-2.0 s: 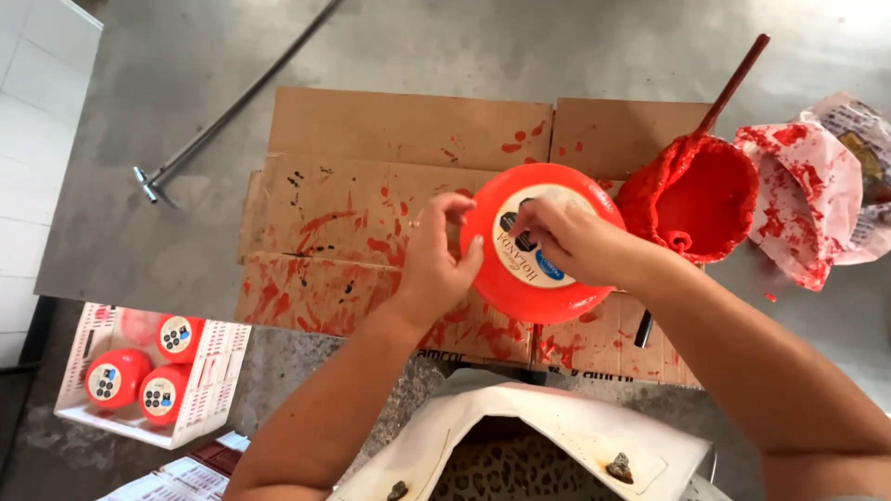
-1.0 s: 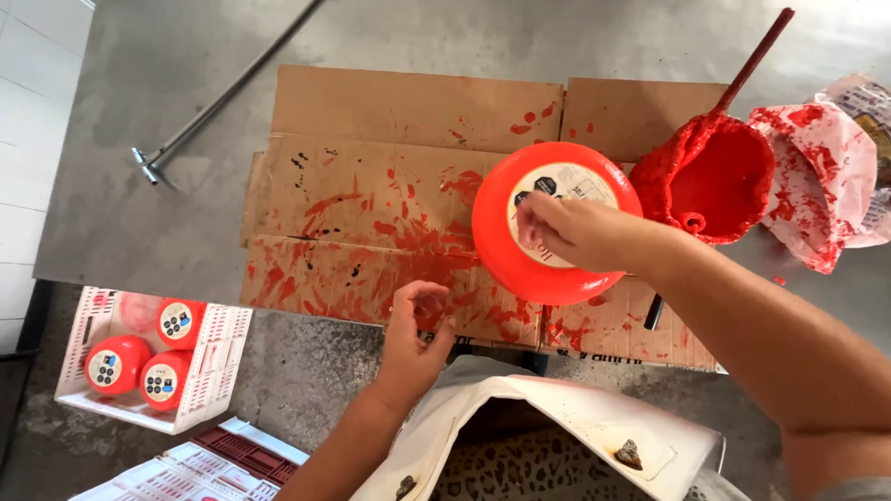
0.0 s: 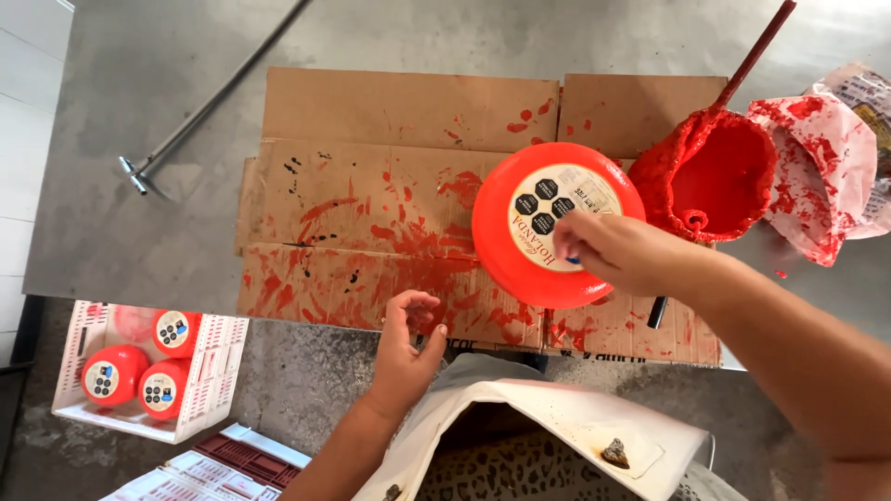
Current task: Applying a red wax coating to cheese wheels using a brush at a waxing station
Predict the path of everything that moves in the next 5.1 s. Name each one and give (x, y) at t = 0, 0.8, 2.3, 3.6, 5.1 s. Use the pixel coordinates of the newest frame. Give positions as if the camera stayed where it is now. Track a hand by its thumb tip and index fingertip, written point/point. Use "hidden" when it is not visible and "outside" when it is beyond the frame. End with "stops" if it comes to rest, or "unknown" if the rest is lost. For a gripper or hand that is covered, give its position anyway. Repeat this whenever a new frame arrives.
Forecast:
red cheese wheel with round label: (557, 224) (549, 223) (557, 227) (121, 431) (66, 352)
left hand: (440, 326)/(425, 295) (415, 305)/(408, 279) (443, 193)/(484, 212) (66, 482)/(89, 473) (58, 394)/(81, 381)
right hand: (578, 257)/(564, 250) (622, 187)/(607, 165) (662, 202)/(619, 219) (189, 325)/(192, 341) (74, 308)/(91, 315)

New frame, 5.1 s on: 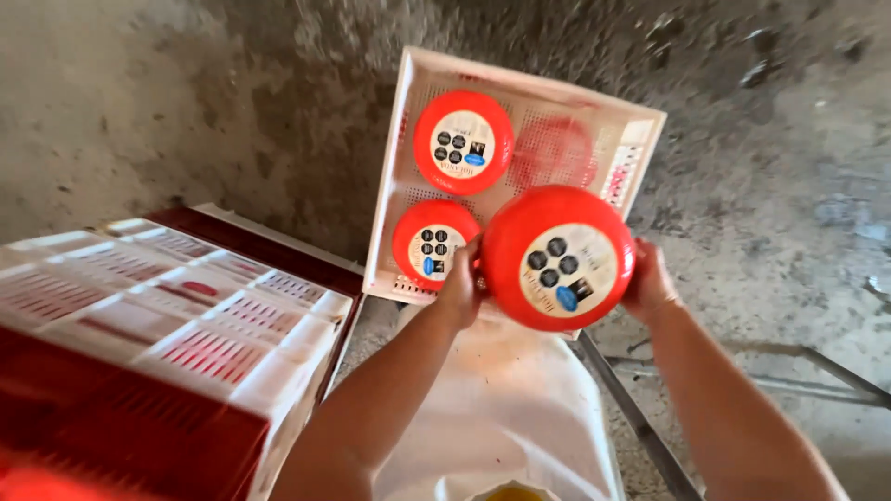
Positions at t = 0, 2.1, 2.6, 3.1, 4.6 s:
red cheese wheel with round label: (557, 259) (584, 172) stops
left hand: (478, 242)/(488, 232) (473, 307)/(473, 295) unknown
right hand: (633, 237)/(604, 238) (515, 407)/(497, 395) unknown

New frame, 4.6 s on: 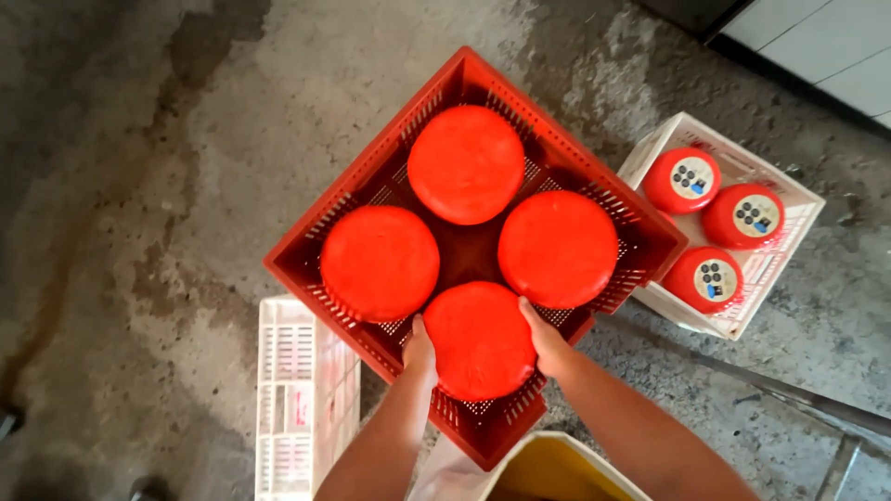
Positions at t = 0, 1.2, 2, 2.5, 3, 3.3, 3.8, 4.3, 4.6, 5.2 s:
partly red-coated cheese wheel: (477, 341) outside outside outside outside outside outside stops
left hand: (423, 305)/(426, 328) outside outside outside outside outside outside outside outside outside
right hand: (500, 285)/(503, 311) outside outside outside outside outside outside outside outside outside

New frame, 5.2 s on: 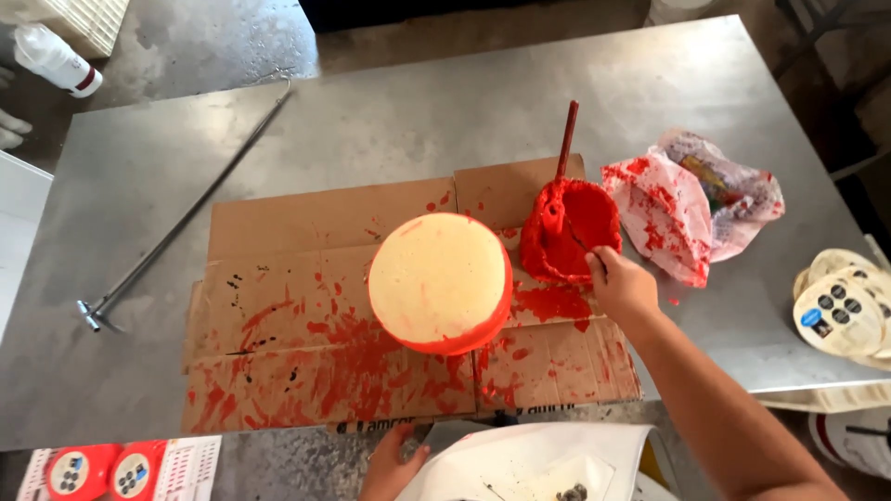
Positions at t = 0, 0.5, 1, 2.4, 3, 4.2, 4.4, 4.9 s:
small wax roller with black handle: (576, 241) (606, 225) (620, 253) (477, 222) (499, 225) (527, 247) (518, 240) (503, 234)
left hand: (427, 442)/(412, 428) (428, 443)/(414, 429) (436, 440)/(420, 426) (430, 441)/(420, 431) (389, 336)/(351, 314) (393, 280)/(368, 260) stops
right hand: (591, 258)/(595, 256) (617, 250)/(610, 251) (635, 268)/(623, 271) (503, 232)/(500, 229) (531, 238)/(521, 235) (541, 278)/(542, 273) (536, 273)/(535, 263) (524, 262)/(521, 255)

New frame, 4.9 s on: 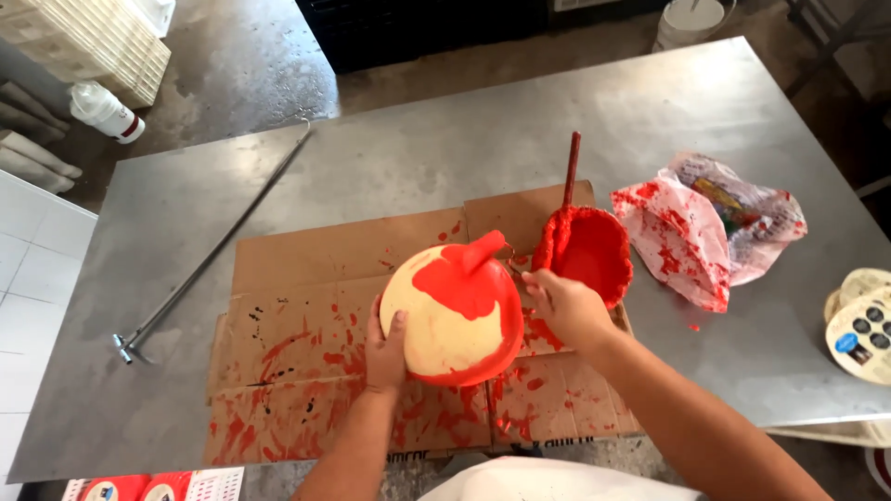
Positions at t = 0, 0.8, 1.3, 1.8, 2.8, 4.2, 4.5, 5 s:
partly red-coated cheese wheel: (451, 315) (449, 315) (442, 324) (442, 325) (441, 320) (441, 329) stops
small wax roller with black handle: (507, 263) (540, 355) (542, 320) (498, 272) (510, 288) (518, 308) (510, 290) (502, 306)
left hand: (402, 310)/(378, 295) (373, 282)/(375, 275) (387, 345)/(374, 339) (392, 344)/(380, 333) (396, 338)/(373, 331) (405, 365)/(390, 362) stops
right hand: (529, 290)/(526, 283) (568, 388)/(556, 381) (576, 351)/(565, 333) (541, 300)/(521, 278) (533, 313)/(527, 307) (581, 343)/(550, 318) (547, 313)/(539, 285) (547, 331)/(527, 310)

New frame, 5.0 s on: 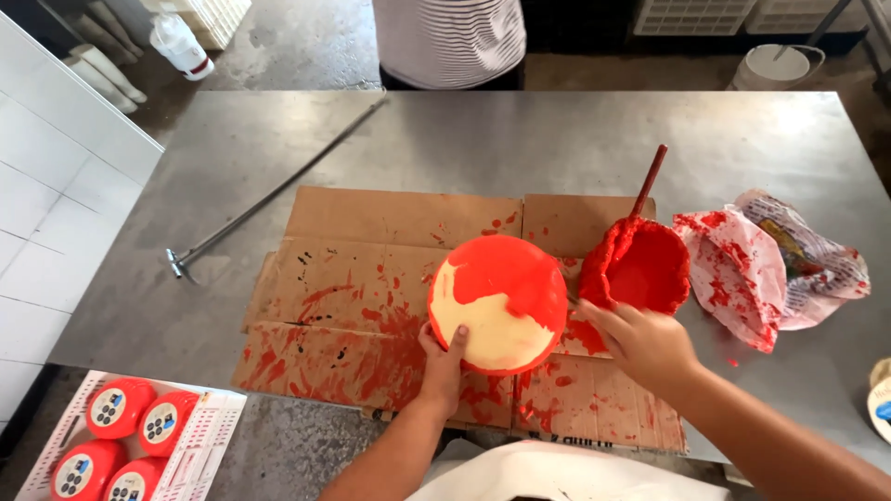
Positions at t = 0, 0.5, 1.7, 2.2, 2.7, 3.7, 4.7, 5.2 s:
small wax roller with black handle: (561, 296) (620, 323) (583, 362) (588, 331) (552, 285) (577, 304) (520, 277) (586, 301)
left hand: (462, 327)/(435, 321) (442, 308)/(434, 305) (451, 295)/(463, 309) (452, 330)/(459, 325) (456, 322)/(455, 328) (453, 321)/(479, 345) (476, 342)/(505, 353) (480, 340)/(500, 353)
right hand: (602, 329)/(586, 305) (656, 356)/(652, 373) (594, 381)/(594, 431) (602, 360)/(611, 395) (572, 316)/(578, 315) (591, 328)/(588, 363) (598, 320)/(535, 290) (604, 335)/(618, 342)

